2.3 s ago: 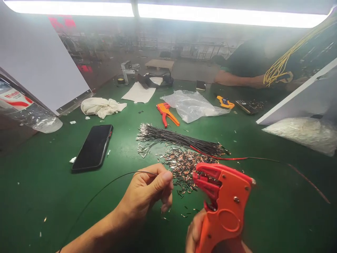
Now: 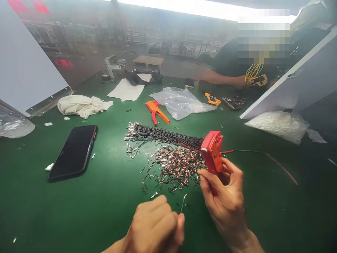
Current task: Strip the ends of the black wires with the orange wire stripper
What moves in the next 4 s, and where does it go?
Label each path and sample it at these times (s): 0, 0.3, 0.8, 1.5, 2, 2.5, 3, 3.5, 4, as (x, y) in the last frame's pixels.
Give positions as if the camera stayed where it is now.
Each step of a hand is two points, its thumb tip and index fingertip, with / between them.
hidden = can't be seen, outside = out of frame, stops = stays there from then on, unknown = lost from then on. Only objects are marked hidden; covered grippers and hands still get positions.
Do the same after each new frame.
orange and red wire stripper: (214, 156) (204, 156) (207, 165) (214, 164) (218, 169) (204, 178) (201, 185) (202, 196) (194, 198)
single black wire: (182, 208) (180, 196) (182, 196) (148, 183) (112, 193) (110, 203) (107, 219) (112, 228) hidden
left hand: (175, 210)/(178, 235) (176, 198)/(181, 209) (181, 218)/(183, 215) (178, 185)/(179, 175) (148, 172)/(157, 181) (140, 179)/(147, 190) (141, 185)/(143, 198) (147, 191)/(147, 217) (154, 205)/(149, 232)
right hand: (202, 175)/(196, 171) (197, 176)/(189, 169) (199, 186)/(191, 185) (201, 188)/(192, 186) (214, 206)/(206, 209) (212, 197)/(196, 180) (210, 231)/(187, 200) (197, 242)/(180, 207) (186, 243)/(173, 214)

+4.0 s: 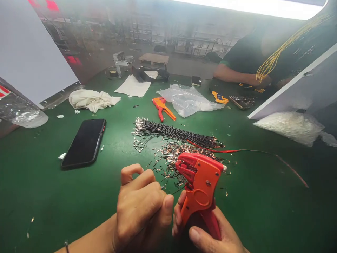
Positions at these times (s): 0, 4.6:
left hand: (163, 194)/(159, 219) (169, 176)/(166, 195)

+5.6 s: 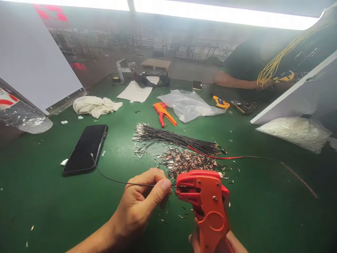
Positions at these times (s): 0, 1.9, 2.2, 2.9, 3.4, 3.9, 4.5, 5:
single black wire: (126, 183) (115, 188) (111, 190) (131, 218) (184, 197) (189, 196) (184, 199) (183, 199)
left hand: (167, 180)/(164, 204) (169, 185)/(165, 205) (162, 180)/(161, 198) (169, 189)/(176, 198) (174, 199)/(186, 203) (175, 202)/(190, 203) (175, 206)/(184, 218) (174, 204)/(183, 219)

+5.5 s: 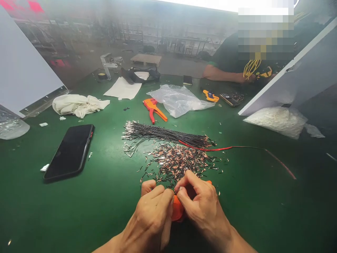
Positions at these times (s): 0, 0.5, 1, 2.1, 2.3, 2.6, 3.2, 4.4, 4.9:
orange and red wire stripper: (177, 209) (177, 209) (175, 218) (178, 183) (178, 189) (177, 193) (174, 193) (196, 170) (196, 173)
single black wire: (174, 193) (157, 215) (128, 210) (103, 213) (84, 214) (108, 196) (110, 197) (118, 208) (131, 217)
left hand: (165, 201)/(173, 216) (163, 193)/(169, 204) (153, 172)/(154, 185) (160, 177)/(160, 199) (165, 176)/(162, 199) (167, 182)/(161, 206) (170, 187)/(165, 210) (170, 190)/(160, 210) (178, 203)/(167, 222)
right hand: (183, 185)/(179, 191) (183, 177)/(184, 183) (197, 242)/(182, 203) (186, 219)/(170, 195) (181, 226)/(169, 201) (180, 234)/(164, 207) (180, 230)/(162, 203) (194, 196)/(182, 182) (183, 197)/(179, 188)

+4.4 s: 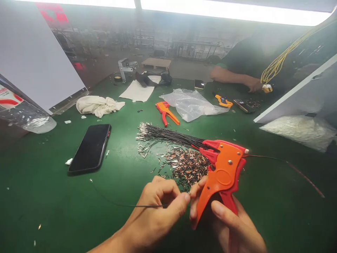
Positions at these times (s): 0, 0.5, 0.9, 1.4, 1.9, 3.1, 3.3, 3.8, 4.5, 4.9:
orange and red wire stripper: (222, 176) (218, 179) (218, 182) (221, 178) (220, 192) (214, 198) (213, 199) (212, 200) (215, 203) (218, 203)
single black wire: (138, 206) (149, 216) (152, 218) (157, 214) (135, 199) (173, 208) (170, 207) (163, 205) (145, 207) (148, 208)
left hand: (188, 194)/(178, 212) (195, 208)/(184, 225) (200, 219)/(190, 225) (192, 208)/(191, 214) (166, 180)/(173, 183) (163, 199)/(168, 209) unknown
right hand: (214, 203)/(200, 187) (201, 202)/(195, 192) (205, 211)/(195, 198) (222, 222)/(205, 198) outside/(199, 215) outside/(196, 212) (219, 251)/(191, 210) (222, 232)/(192, 209) (208, 227)/(196, 227) outside/(201, 223)

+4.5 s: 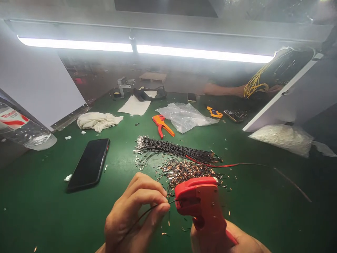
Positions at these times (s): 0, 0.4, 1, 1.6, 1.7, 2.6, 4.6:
orange and red wire stripper: (208, 212) (209, 211) (205, 209) (200, 209) (201, 209) (204, 210) (202, 205)
single black wire: (142, 216) (145, 217) (133, 209) (128, 195) (129, 193) (112, 194) (125, 189)
left hand: (166, 203)/(171, 208) (164, 207)/(171, 209) (160, 192)/(167, 206) (161, 178)/(164, 201) (163, 178)/(163, 200) (168, 187)/(164, 205) (167, 179)/(163, 196)
right hand: (202, 237)/(192, 239) outside/(195, 234) outside/(212, 249) outside/(199, 245) (213, 252)/(198, 242) outside/(190, 240) (212, 248)/(191, 238)

